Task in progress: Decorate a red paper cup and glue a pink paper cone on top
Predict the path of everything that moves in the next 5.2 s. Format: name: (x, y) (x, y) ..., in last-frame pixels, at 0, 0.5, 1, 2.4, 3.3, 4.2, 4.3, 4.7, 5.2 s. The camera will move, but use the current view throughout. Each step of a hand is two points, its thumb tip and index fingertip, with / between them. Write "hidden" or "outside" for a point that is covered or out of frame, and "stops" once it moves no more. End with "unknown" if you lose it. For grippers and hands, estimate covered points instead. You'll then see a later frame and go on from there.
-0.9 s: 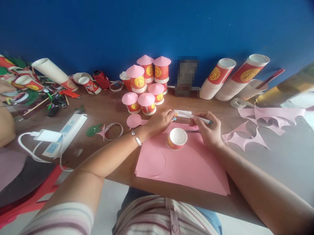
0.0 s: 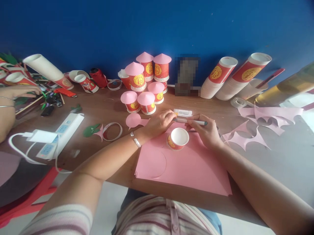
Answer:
white marker pen with teal end: (194, 121) (186, 119) (184, 119) (181, 119) stops
left hand: (175, 120)/(174, 119) (173, 119)/(173, 118) (170, 117)/(175, 115) (176, 150)/(178, 126) (171, 127)/(169, 122) (169, 125)/(168, 123) (169, 125)/(168, 123) (169, 126)/(167, 124) (167, 125)/(165, 120)
right hand: (187, 119)/(187, 122) (187, 119)/(188, 118) (188, 120)/(185, 121) (195, 120)/(190, 120) (195, 94)/(187, 81) (187, 108)/(184, 107) (186, 108)/(184, 107) (186, 112)/(183, 110) (187, 112)/(182, 109)

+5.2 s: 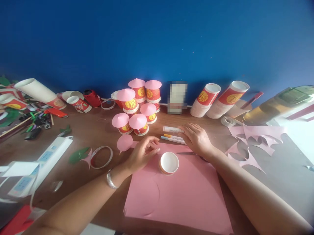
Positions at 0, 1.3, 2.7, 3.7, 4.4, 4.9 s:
white glue tube: (172, 129) (164, 145) (177, 129) (175, 180) (176, 179) (176, 178)
left hand: (160, 149)/(158, 142) (160, 148)/(159, 145) (158, 146)/(154, 135) (168, 201)/(165, 186) (170, 197)/(167, 189) (172, 199)/(170, 191)
right hand: (180, 133)/(176, 129) (170, 145)/(167, 142) (178, 134)/(175, 130) (186, 199)/(175, 181) (186, 199)/(176, 185) (185, 200)/(180, 195)

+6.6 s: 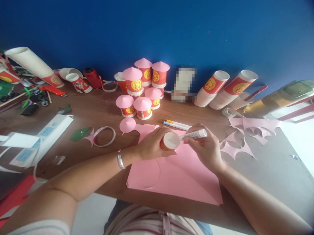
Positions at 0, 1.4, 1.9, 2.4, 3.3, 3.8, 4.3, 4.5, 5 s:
white glue tube: (195, 134) (191, 150) (191, 158) (184, 160) (195, 141) (194, 140) (197, 135) stops
right hand: (183, 135)/(187, 137) (179, 147)/(184, 147) (178, 152)/(181, 153) (177, 153)/(178, 155) (183, 140)/(187, 140) (183, 140)/(187, 140) (185, 136)/(189, 137) (179, 137)/(188, 137) (180, 135)/(188, 137)

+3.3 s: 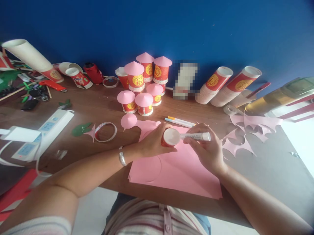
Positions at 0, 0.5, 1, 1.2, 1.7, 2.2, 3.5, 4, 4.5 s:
white glue tube: (197, 136) (196, 136) (199, 130) (197, 131) (198, 130) (194, 127) (181, 119) (176, 121) (169, 119)
right hand: (185, 136)/(189, 135) (185, 136)/(189, 136) (187, 131)/(191, 133) (181, 133)/(189, 133) (182, 131)/(190, 133) (179, 127)/(188, 129) (172, 122)/(185, 125) (167, 125)/(178, 127) (164, 123)/(175, 125)

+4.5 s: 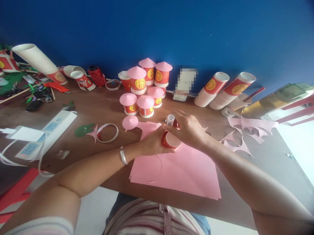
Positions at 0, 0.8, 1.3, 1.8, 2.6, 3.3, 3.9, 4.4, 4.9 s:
white glue tube: (170, 121) (170, 122) (200, 137) (195, 141) (199, 134) (195, 132) (193, 134) (198, 132) (180, 129)
left hand: (177, 151)/(176, 132) (178, 152)/(176, 136) (176, 152)/(174, 136) (177, 152)/(173, 135) (177, 149)/(167, 130) (175, 147)/(168, 130) (176, 150)/(172, 130) (175, 159)/(178, 136) unknown
right hand: (164, 124)/(175, 126) (163, 125)/(169, 126) (188, 137)/(192, 136) (184, 140)/(189, 140) (199, 131)/(195, 133) (196, 129)/(193, 131) (194, 131)/(190, 133) (196, 129)/(194, 131) (171, 131)/(177, 131)

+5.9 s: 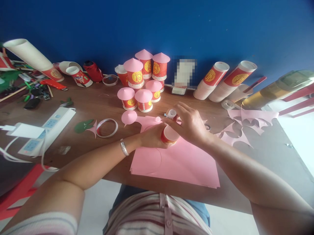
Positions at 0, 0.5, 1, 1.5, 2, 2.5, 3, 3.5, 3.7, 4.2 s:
white glue tube: (171, 115) (175, 117) (176, 109) (180, 103) (178, 107) (177, 108) (175, 108) (174, 110) (174, 110) (177, 106)
right hand: (162, 116)/(170, 118) (166, 118)/(173, 120) (171, 107)/(175, 110) (192, 100)/(183, 105) (189, 106)/(183, 104) (189, 106)/(184, 111) (187, 108)/(181, 108) (184, 109)/(179, 108) (181, 111)/(179, 110) (185, 108)/(185, 109)

